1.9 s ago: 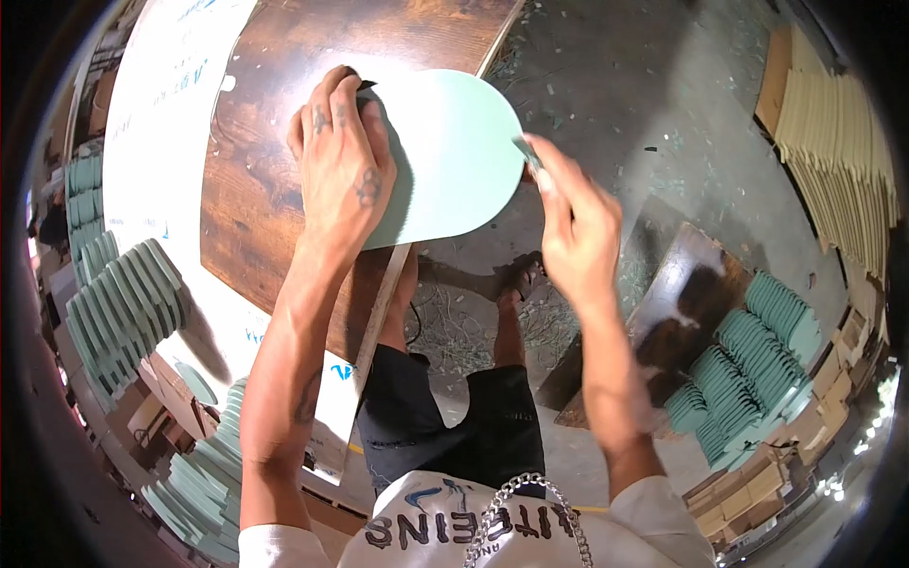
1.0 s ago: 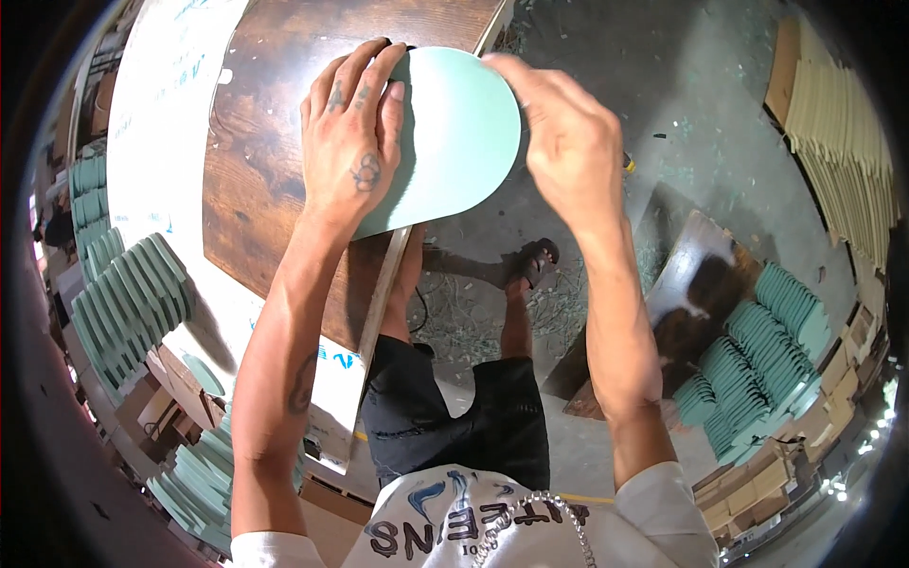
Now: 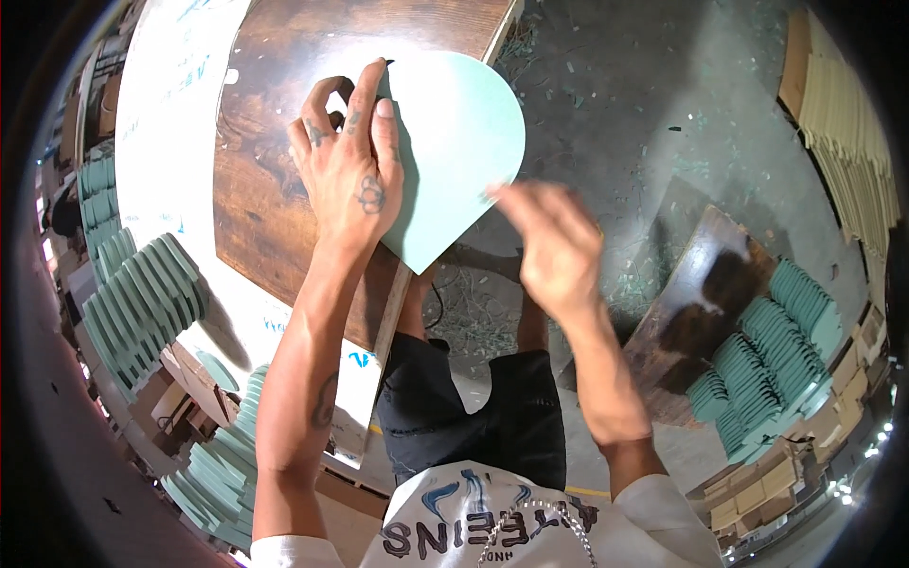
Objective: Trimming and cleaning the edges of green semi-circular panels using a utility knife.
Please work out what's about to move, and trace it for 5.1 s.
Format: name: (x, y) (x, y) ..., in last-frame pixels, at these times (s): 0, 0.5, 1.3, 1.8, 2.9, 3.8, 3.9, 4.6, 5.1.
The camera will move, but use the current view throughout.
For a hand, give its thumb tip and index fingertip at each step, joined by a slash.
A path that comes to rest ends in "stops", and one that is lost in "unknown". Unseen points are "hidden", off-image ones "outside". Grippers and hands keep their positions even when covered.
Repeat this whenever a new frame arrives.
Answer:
green arch-shaped panel: (438, 149) (436, 146) (424, 147) (409, 122) (387, 64) (411, 69) (401, 72) (415, 68) (425, 73)
yellow and black utility knife: (547, 220) (541, 202) (501, 297) (540, 303) (548, 229) (577, 149) (550, 139) (516, 137) (538, 154)
left hand: (383, 111)/(381, 66) (381, 108)/(381, 66) (385, 106)/(382, 68) (482, 208)/(458, 121) (340, 48)/(297, 45) (346, 47)/(310, 42) (339, 48)/(303, 44) stops
right hand: (517, 208)/(491, 179) (513, 194)/(503, 156) (442, 304)/(405, 289) (568, 246)/(557, 241) (522, 263)/(554, 181) (578, 177)/(581, 132) (542, 152)/(527, 127) (479, 160)/(488, 160) (541, 194)/(547, 139)

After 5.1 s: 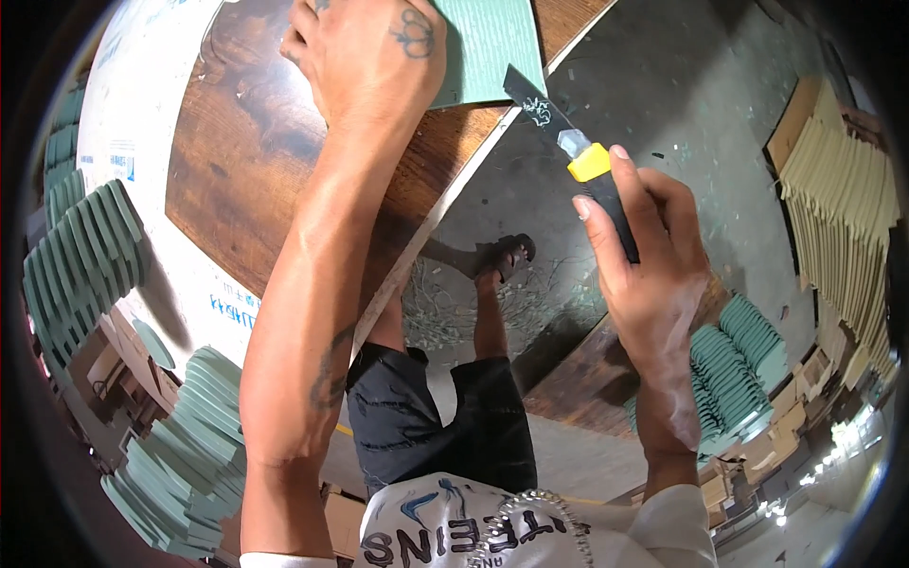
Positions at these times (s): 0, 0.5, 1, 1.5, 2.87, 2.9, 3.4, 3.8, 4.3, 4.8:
green arch-shaped panel: (476, 43) (479, 45) (477, 45) (473, 47) (458, 41) (457, 39) (419, 39) (428, 42) (433, 34) (401, 53)
yellow and black utility knife: (592, 168) (611, 167) (612, 167) (613, 161) (560, 37) (559, 32) (556, 50) (567, 45) outside (575, 86)
right hand: (580, 209)/(611, 157) (603, 208)/(624, 158) (604, 211)/(622, 156) (604, 205)/(622, 148) (577, 69)/(586, 24) (573, 62)/(582, 18) (560, 91)/(576, 35) (568, 84)/(586, 34) outside (577, 123)/(579, 69)

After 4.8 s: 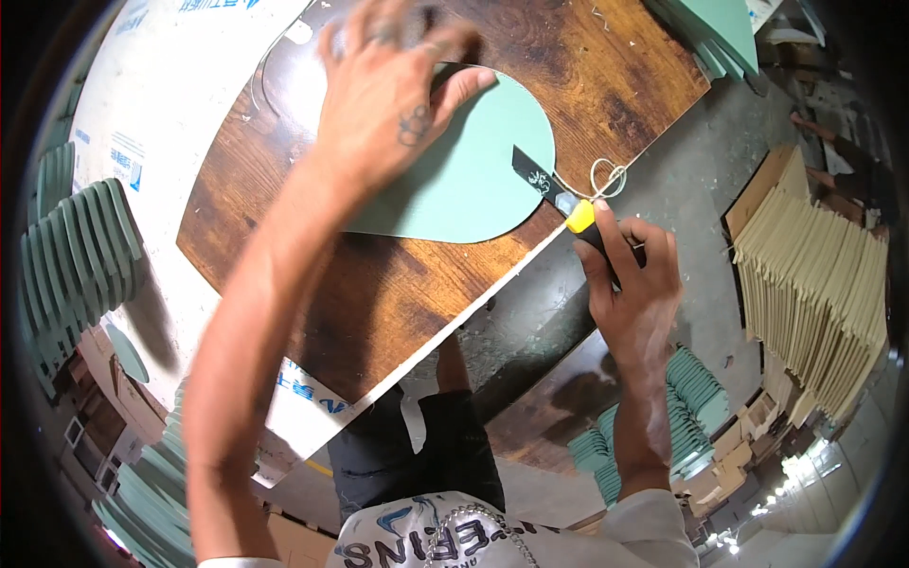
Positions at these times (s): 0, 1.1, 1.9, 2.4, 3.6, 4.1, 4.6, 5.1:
green arch-shaped panel: (447, 159) (441, 159) (464, 139) (482, 136) (507, 231) (503, 228) (469, 236) (487, 232)
yellow and black utility knife: (581, 217) (579, 177) (567, 134) (502, 14) (609, 189) (571, 314) (580, 251) (593, 246)
left hand: (489, 86)/(471, 35) (477, 77)/(486, 23) (407, 78)/(393, 44) (439, 102)/(420, 59) (514, 180)/(550, 156) (496, 172)/(549, 153) (421, 193)/(493, 141) (442, 194)/(495, 133)
right hand: (574, 246)/(588, 207) (587, 207)/(588, 158) (576, 164)/(578, 116) (516, 38)/(518, 2) (617, 195)/(609, 159) (556, 307)/(555, 284) (563, 241)/(540, 218) (577, 234)/(577, 203)

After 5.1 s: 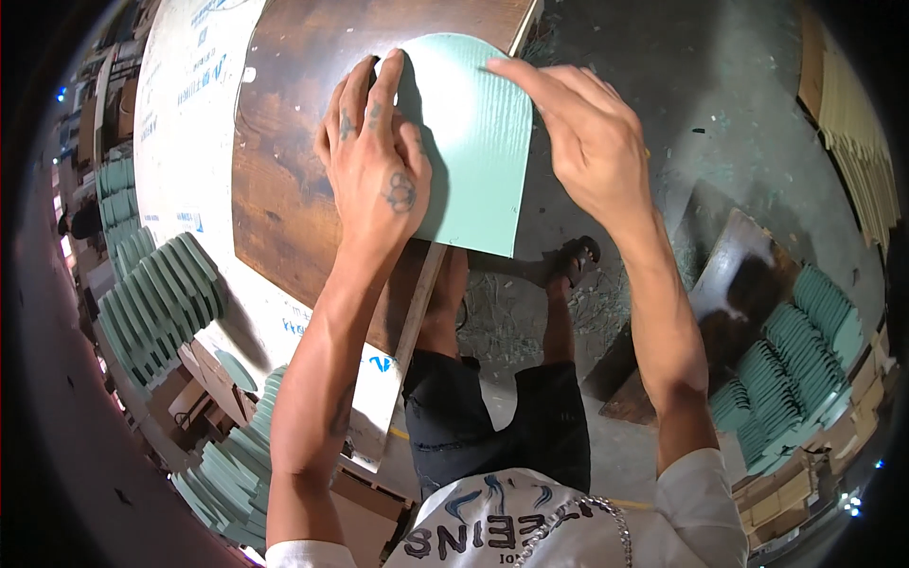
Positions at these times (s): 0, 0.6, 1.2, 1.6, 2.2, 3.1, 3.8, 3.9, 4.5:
green arch-shaped panel: (454, 145) (437, 142) (451, 143) (453, 170) (457, 172) (458, 170) (455, 161) stops
yellow and black utility knife: (561, 106) (558, 142) (584, 203) (583, 143) (545, 89) (520, 248) (571, 237) (579, 220) (560, 242)
left hand: (397, 131)/(399, 58) (409, 204)/(321, 194) (397, 102)/(374, 61) (454, 102)/(448, 69) (453, 100)/(451, 69) (453, 90)/(446, 59) (409, 103)/(411, 64) (408, 105)/(410, 66) (398, 103)/(395, 68)
right hand: (546, 106)/(495, 66) (545, 111)/(533, 73) (583, 179)/(574, 141) (583, 125)/(580, 85) (539, 87)/(525, 49) (518, 255)/(488, 225) (555, 218)/(518, 200) (552, 214)/(518, 191) (527, 237)/(503, 208)

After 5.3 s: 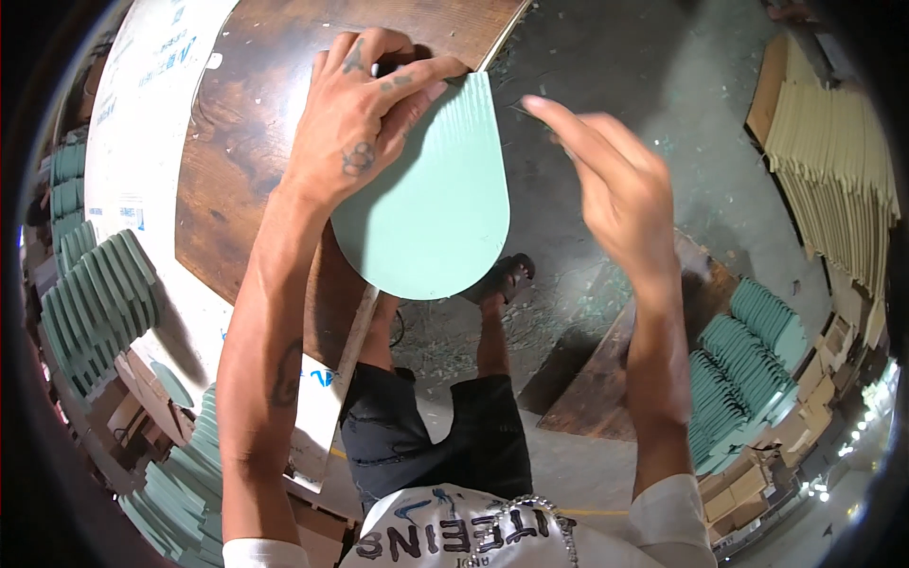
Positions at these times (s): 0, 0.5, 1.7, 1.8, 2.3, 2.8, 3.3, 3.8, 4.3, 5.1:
green arch-shaped panel: (423, 192) (432, 188) (400, 170) (401, 175) (400, 187) (412, 187) (444, 169) (417, 242) outside hidden
yellow and black utility knife: (568, 145) (558, 234) (495, 105) (543, 116) (497, 171) (549, 331) (514, 298) (609, 350) (811, 200) hidden
left hand: (423, 87)/(446, 64) (419, 82)/(421, 64) (376, 105)/(324, 100) (377, 104)/(334, 92) (337, 136)/(311, 100) (379, 149)/(377, 96) (414, 127)/(387, 78) (348, 195)/(394, 187) unknown
right hand: (576, 144)/(532, 105) (520, 246)/(476, 229) (513, 121)/(483, 73) (509, 102)/(458, 64) (505, 189)/(492, 131) (462, 352)/(422, 335) (494, 198)/(495, 224) (542, 265)/(540, 269) (808, 47)/(751, 29) unknown

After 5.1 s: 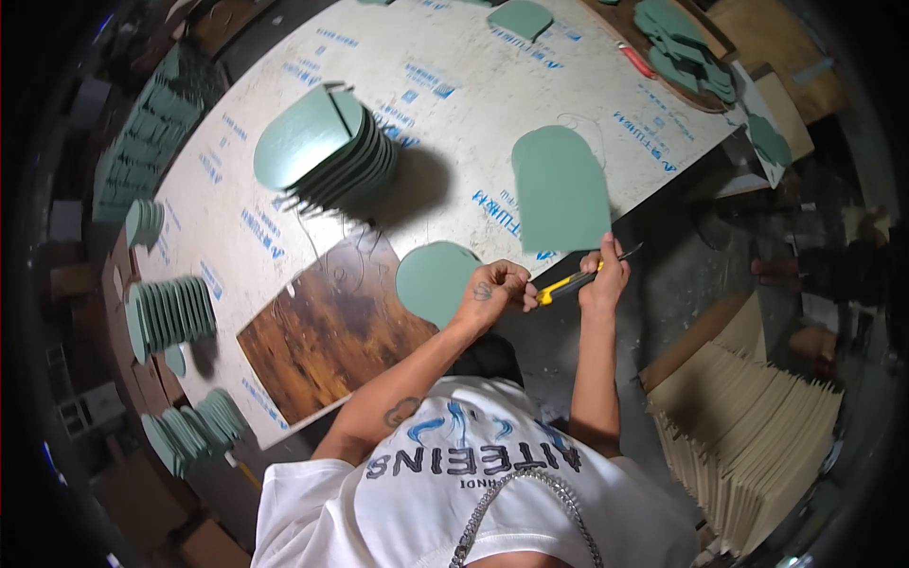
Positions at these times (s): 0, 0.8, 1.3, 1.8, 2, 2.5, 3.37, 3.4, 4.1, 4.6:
green arch-shaped panel: (564, 192) (547, 177) (547, 177) hidden hidden hidden hidden hidden hidden hidden
yellow and black utility knife: (575, 281) (522, 392) (390, 446) (368, 402) (365, 405) (375, 411) (365, 369) (365, 368) (366, 370) (375, 350)
green arch-shaped panel: (435, 280) (410, 294) (337, 348) (337, 355) (343, 357) (342, 360) (332, 366) (332, 365) (332, 355) (335, 345)
left hand: (524, 268)/(527, 277) (369, 297)/(374, 299) (336, 325)/(323, 302) (340, 322)/(323, 304) (337, 327)/(323, 307) (326, 328)/(318, 314) (320, 333)/(308, 320) (320, 333)/(307, 322) (326, 330)/(312, 316) (338, 317)/(333, 297)
right hand: (605, 232)/(596, 234) (540, 332)/(527, 334) (394, 454)/(381, 454) (365, 419)/(377, 405) (363, 422)/(369, 410) (374, 425)/(377, 415) (371, 388)/(369, 376) (371, 386)/(369, 374) (368, 386)/(369, 375) (380, 366)/(380, 351)

